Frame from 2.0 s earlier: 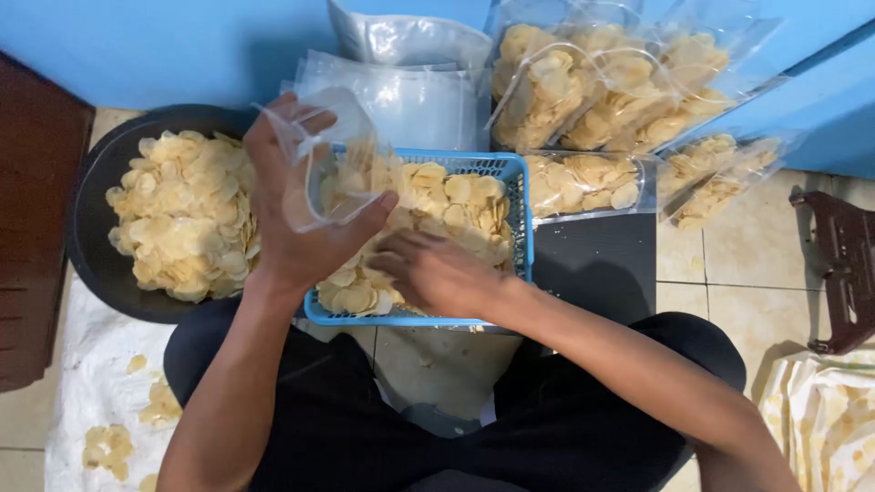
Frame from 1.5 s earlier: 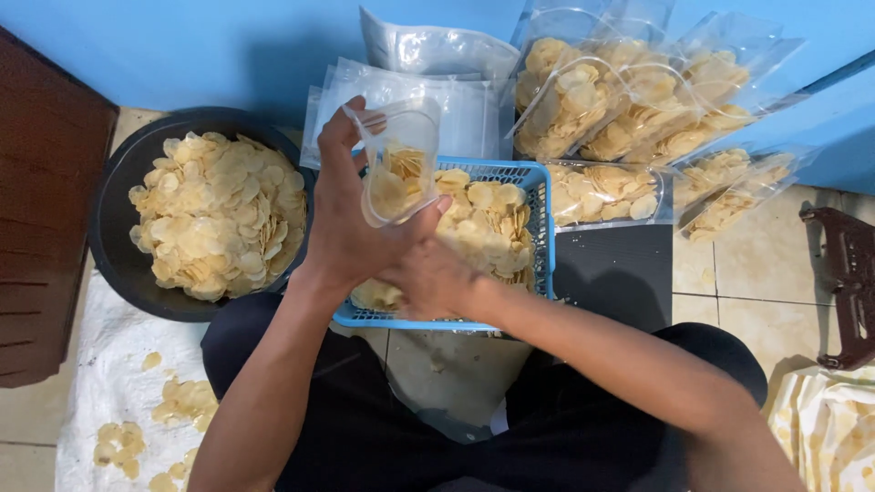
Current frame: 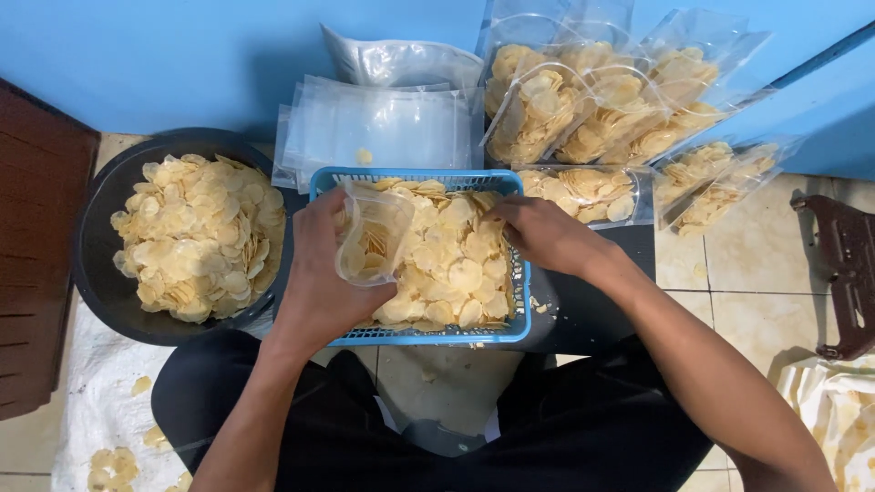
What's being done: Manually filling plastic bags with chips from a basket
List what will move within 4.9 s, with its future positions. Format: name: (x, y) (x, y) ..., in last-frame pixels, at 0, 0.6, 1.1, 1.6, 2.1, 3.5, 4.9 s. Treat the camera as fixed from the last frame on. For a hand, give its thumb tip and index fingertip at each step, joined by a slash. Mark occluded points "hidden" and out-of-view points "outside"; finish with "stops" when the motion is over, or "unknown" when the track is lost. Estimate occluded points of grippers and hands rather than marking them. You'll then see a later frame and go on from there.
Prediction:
clear plastic zip bag: (373, 235) (399, 241) (394, 240) (405, 249) (404, 247) (403, 237) (402, 239)
small bunch of pale chips: hidden hidden hidden (477, 206) (411, 239) hidden hidden
left hand: (389, 280)/(341, 184) (416, 278)/(365, 183) (412, 272)/(357, 180) (422, 292)/(369, 186) (426, 294)/(371, 194) (428, 284)/(364, 185) (428, 285)/(364, 187)
right hand: (504, 227)/(485, 217) (510, 211)/(504, 200) (494, 209)/(498, 203) (492, 203)/(486, 189) (424, 230)/(434, 216) (500, 239)/(495, 239) (511, 251)/(498, 247)

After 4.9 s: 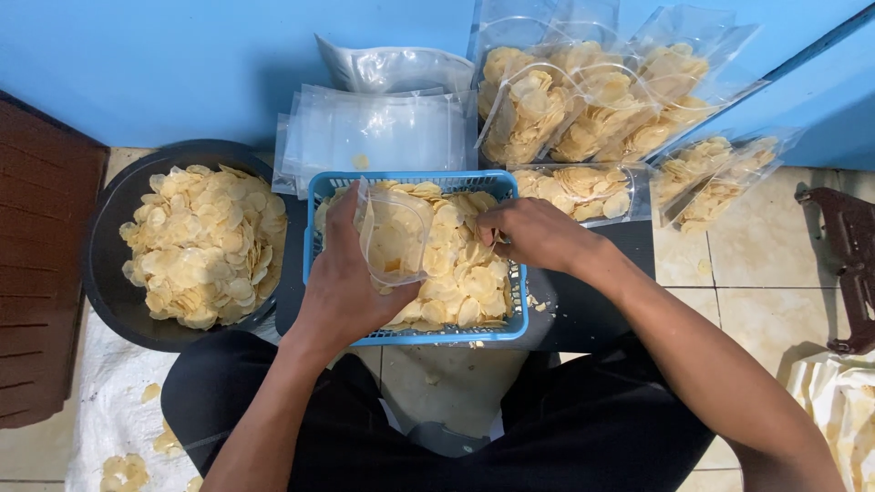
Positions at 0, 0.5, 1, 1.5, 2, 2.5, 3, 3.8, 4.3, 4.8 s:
small bunch of pale chips: hidden hidden (478, 244) (482, 210) hidden hidden hidden hidden hidden hidden
right hand: (505, 248)/(492, 245) (492, 234)/(476, 231) (491, 257)/(485, 248) (478, 213)/(480, 212) (455, 206)/(456, 177) (493, 290)/(484, 277) (498, 249)/(498, 250) (497, 273)/(486, 265) (488, 280)/(497, 278) (479, 248)/(481, 240)

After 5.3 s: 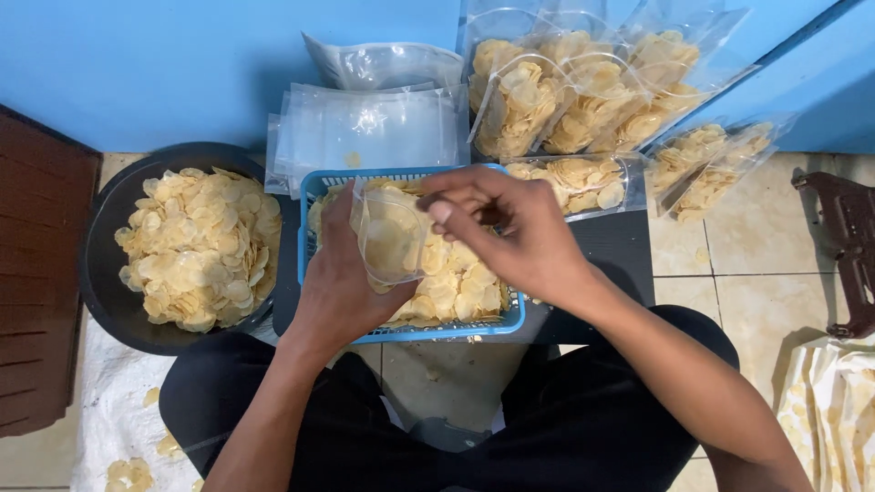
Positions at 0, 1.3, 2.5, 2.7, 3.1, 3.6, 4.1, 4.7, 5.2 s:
right hand: (435, 214)/(425, 187) (462, 269)/(477, 239) (472, 195)/(479, 194) (483, 237)/(473, 240) (473, 249)/(472, 248) (496, 262)/(491, 253) (459, 222)/(468, 210) (470, 177)/(450, 165) (466, 254)/(445, 251)

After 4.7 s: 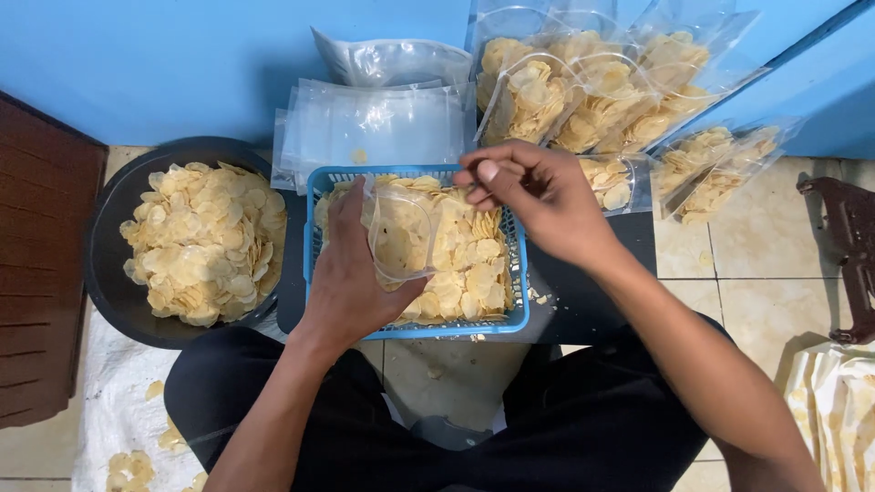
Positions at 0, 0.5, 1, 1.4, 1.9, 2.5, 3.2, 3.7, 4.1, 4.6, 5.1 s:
clear plastic zip bag: (403, 235) (401, 230) (401, 230) (398, 231) (409, 229) (404, 230) (403, 231) (403, 232) (408, 232) (409, 229) (384, 235)
left hand: (429, 275)/(360, 183) (428, 274)/(360, 181) (427, 272)/(358, 181) (426, 274)/(355, 181) (432, 275)/(366, 183) (428, 275)/(362, 181) (431, 274)/(362, 181) (431, 274)/(362, 182) (433, 277)/(370, 183) (431, 277)/(365, 183) (426, 270)/(337, 183)
right hand: (481, 174)/(460, 162) (471, 252)/(451, 248) (502, 281)/(481, 269) (496, 269)/(490, 262) (454, 222)/(443, 183) (486, 268)/(472, 256) (497, 262)/(483, 254) (474, 231)/(478, 231) (457, 206)/(441, 183) (478, 197)/(447, 177) (494, 226)/(486, 226)

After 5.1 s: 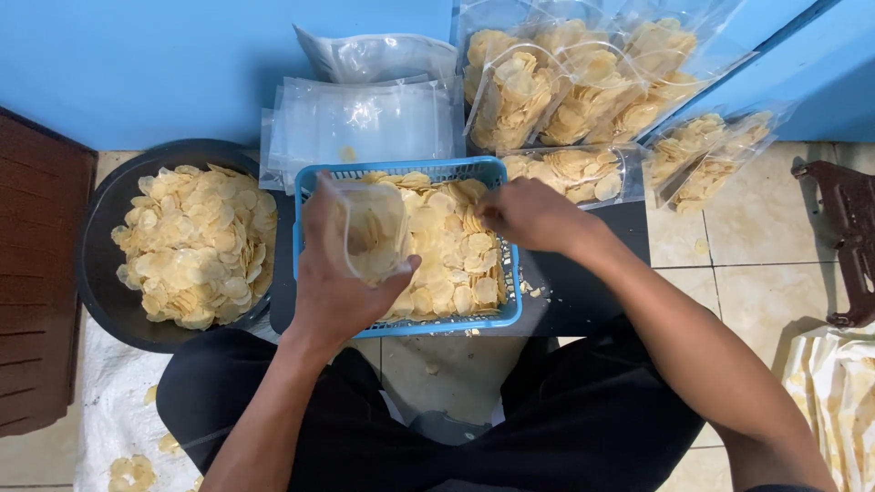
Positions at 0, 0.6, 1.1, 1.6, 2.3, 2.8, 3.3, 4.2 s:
clear plastic zip bag: (372, 230) (366, 235) (400, 234) (396, 230) (353, 216) (364, 212) (373, 217) (366, 211)
left hand: (416, 264)/(322, 178) (407, 260)/(312, 172) (424, 272)/(349, 167) (424, 265)/(344, 165) (397, 251)/(294, 170) (404, 248)/(308, 164) (409, 254)/(317, 168) (401, 241)/(303, 157)
right hand: (486, 218)/(479, 218) (485, 237)/(487, 233) (460, 201)/(454, 173) (469, 188)/(457, 178) (491, 345)/(512, 360) unknown

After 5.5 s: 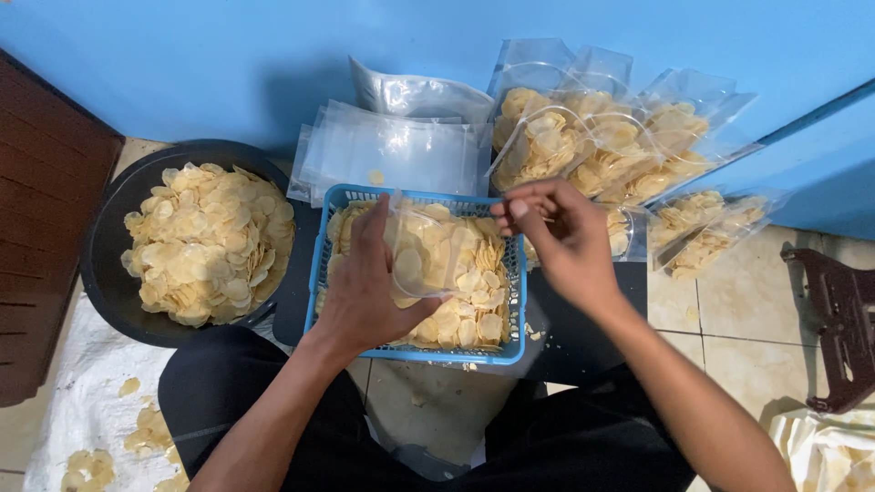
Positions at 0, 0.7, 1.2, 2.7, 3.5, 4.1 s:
clear plastic zip bag: (424, 250) (413, 245) (415, 247) (428, 247) (376, 252) (367, 231)
left hand: (446, 289)/(387, 187) (439, 287)/(374, 188) (440, 287)/(378, 186) (442, 290)/(389, 194) (418, 264)/(328, 178) (410, 264)/(316, 182)
right hand: (514, 207)/(506, 192) (494, 266)/(493, 248) (476, 283)/(472, 271) (482, 240)/(465, 194) (475, 266)/(472, 263) (468, 278)/(459, 257)

